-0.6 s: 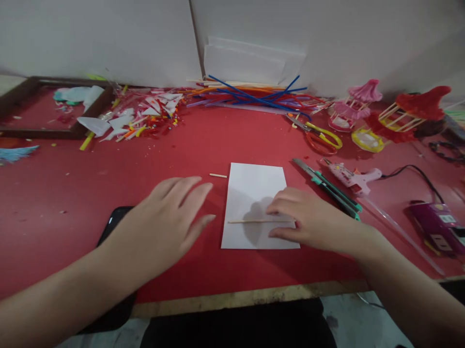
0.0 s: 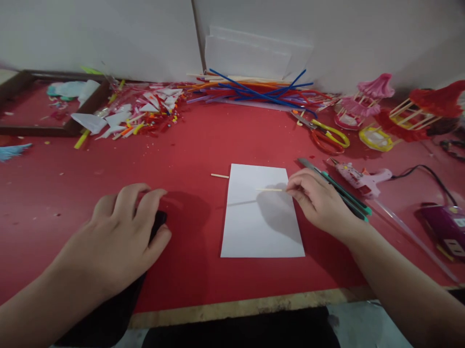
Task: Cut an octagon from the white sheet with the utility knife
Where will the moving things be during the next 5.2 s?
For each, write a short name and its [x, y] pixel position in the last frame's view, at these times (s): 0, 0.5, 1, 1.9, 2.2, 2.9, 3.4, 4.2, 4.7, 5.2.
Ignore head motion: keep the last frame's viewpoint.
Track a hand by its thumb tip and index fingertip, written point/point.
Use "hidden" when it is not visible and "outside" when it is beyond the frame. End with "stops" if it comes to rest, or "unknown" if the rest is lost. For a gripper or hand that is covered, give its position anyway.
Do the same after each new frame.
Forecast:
white paper sheet: [261, 209] [261, 209] [263, 211] [268, 218] [273, 222] [267, 219] stops
long wooden stick: [283, 190] [283, 185] [294, 173] [311, 189] [282, 183] [262, 205] [259, 216] stops
left hand: [164, 217]/[161, 194] [157, 220]/[167, 208] [243, 270]/[237, 209] [240, 249]/[239, 204] [241, 246]/[245, 208] [245, 257]/[253, 238] [253, 269]/[257, 251] [248, 262]/[254, 245] stops
right hand: [292, 190]/[288, 194] [293, 187]/[290, 188] [300, 180]/[294, 179] [297, 188]/[305, 189] [292, 190]/[281, 184] [274, 208]/[257, 204] [268, 219]/[255, 217] [268, 221]/[255, 222] stops

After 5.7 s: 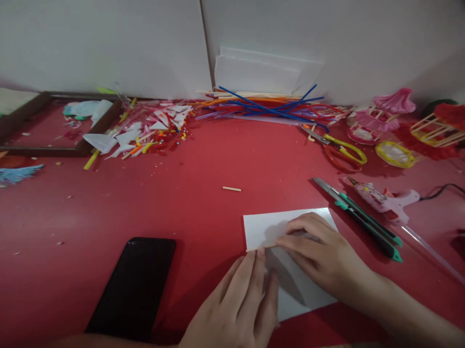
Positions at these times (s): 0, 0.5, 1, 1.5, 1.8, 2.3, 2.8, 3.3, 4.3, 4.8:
green and black utility knife: [359, 217] [359, 217] [359, 217] [359, 217] [359, 217] [349, 205] [354, 206] [294, 237] [308, 238] [305, 239]
right hand: [291, 247]/[277, 245] [315, 237]/[313, 241] [314, 237]/[313, 243] [315, 238]/[314, 243] [315, 239]/[314, 242] [343, 195]/[345, 186] [340, 202]/[342, 197] [306, 236]/[287, 236] [314, 251]/[294, 256] [308, 249]/[292, 255]

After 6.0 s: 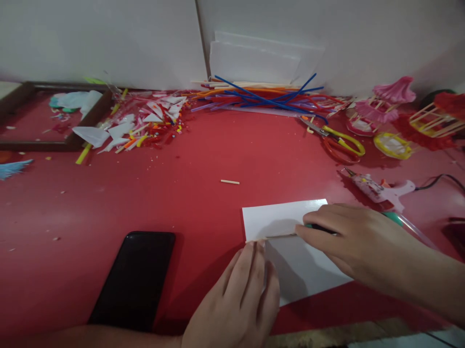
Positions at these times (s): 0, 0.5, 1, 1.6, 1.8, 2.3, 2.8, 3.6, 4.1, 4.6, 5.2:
white paper sheet: [295, 250] [295, 250] [295, 250] [295, 250] [295, 250] [295, 250] [295, 250] [297, 246] [284, 237] stops
long wooden stick: [279, 237] [279, 236] [280, 236] [281, 235] [283, 235] [291, 285] [277, 263] [296, 210] [298, 215] [291, 227] [284, 241]
green and black utility knife: [323, 229] [334, 226] [347, 223] [363, 221] [370, 205] [334, 191] [354, 203] stops
left hand: [266, 292]/[270, 266] [265, 291]/[271, 268] [266, 291]/[271, 266] [263, 290]/[270, 267] [268, 285]/[270, 264] [266, 279]/[273, 276] [217, 266]/[242, 272] [266, 269]/[280, 212] [261, 267]/[260, 223] [261, 278]/[268, 254] [271, 293]/[281, 271]
right hand: [325, 237]/[302, 238] [334, 233]/[309, 232] unknown

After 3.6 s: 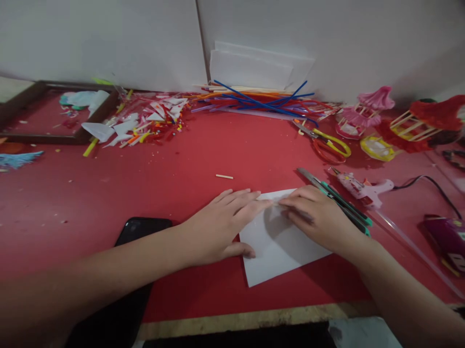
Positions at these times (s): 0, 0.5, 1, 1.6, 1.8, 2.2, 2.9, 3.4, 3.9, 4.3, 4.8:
white paper sheet: [282, 235] [271, 228] stops
long wooden stick: [283, 204] [285, 208] [277, 219] [270, 231] [268, 231] [267, 230] [268, 231] [275, 230] stops
left hand: [253, 256]/[268, 205] [249, 254]/[250, 215] [248, 264]/[255, 242] [255, 274]/[266, 257] [254, 271]/[263, 256] [254, 270]/[264, 255] [256, 270]/[268, 251] [256, 268]/[268, 253] [257, 270]/[268, 253] stops
right hand: [286, 210]/[279, 205] [292, 210]/[290, 210] [283, 219]/[277, 220] [274, 232]/[271, 238] [273, 233]/[268, 237] [273, 233]/[266, 235] [273, 232]/[266, 235] [290, 232]/[290, 233] [300, 232]/[304, 240] stops

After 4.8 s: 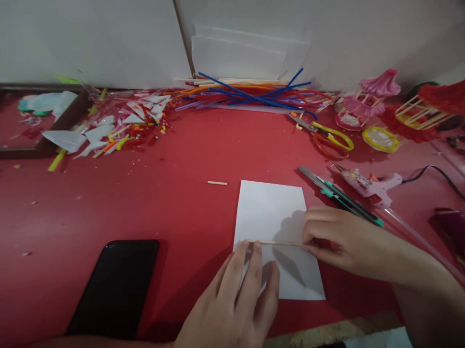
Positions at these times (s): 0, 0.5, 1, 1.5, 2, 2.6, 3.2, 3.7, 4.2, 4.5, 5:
green and black utility knife: [342, 198] [342, 198] [342, 198] [342, 198] [342, 198] [342, 198] [336, 195] [323, 202] [313, 234] stops
left hand: [262, 291]/[274, 268] [263, 292]/[274, 267] [265, 291]/[273, 266] [271, 293]/[272, 266] [291, 331]/[274, 266] [293, 332]/[277, 265] [291, 330]/[278, 264] [289, 326]/[277, 263] [288, 329]/[276, 266] stops
right hand: [303, 243]/[312, 252] [303, 244]/[312, 252] [302, 244]/[312, 252] [302, 245]/[306, 251] [302, 243]/[307, 251] [302, 243]/[308, 251] [331, 188]/[331, 185] [319, 206]/[310, 199] [317, 246]/[285, 245] [316, 247]/[282, 245] [313, 249]/[282, 243]

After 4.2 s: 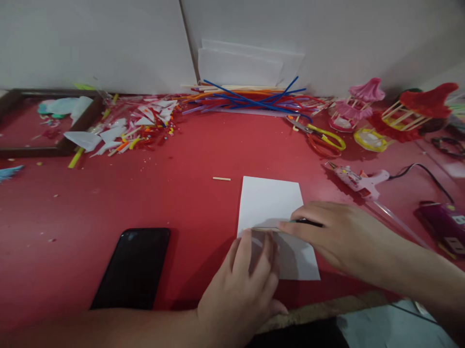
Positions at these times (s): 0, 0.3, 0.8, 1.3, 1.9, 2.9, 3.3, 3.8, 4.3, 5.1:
white paper sheet: [275, 225] [275, 225] [275, 225] [275, 225] [275, 225] [275, 225] [275, 225] [275, 225] [277, 227] [276, 179]
long wooden stick: [275, 230] [275, 230] [275, 230] [278, 231] [278, 231] [279, 232] [278, 243] [271, 229] [287, 180] [344, 161]
green and black utility knife: [309, 222] [309, 223] [308, 225] [317, 225] [329, 227] [369, 231] [350, 212] [331, 199] [331, 199] hidden
left hand: [287, 308]/[275, 252] [288, 310]/[275, 253] [288, 310]/[277, 251] [289, 308]/[275, 252] [289, 306]/[275, 254] [289, 306]/[276, 248] [248, 251]/[261, 243] [222, 231]/[247, 231] [274, 291]/[253, 215] [237, 189]/[230, 175]
right hand: [312, 233]/[284, 233] [311, 233]/[281, 233] [309, 236]/[281, 231] [319, 233]/[288, 231] [332, 234]/[299, 232] [382, 247]/[342, 241] [342, 203]/[331, 193] [306, 196]/[297, 186] [289, 191]/[283, 187] [322, 162]/[323, 169]

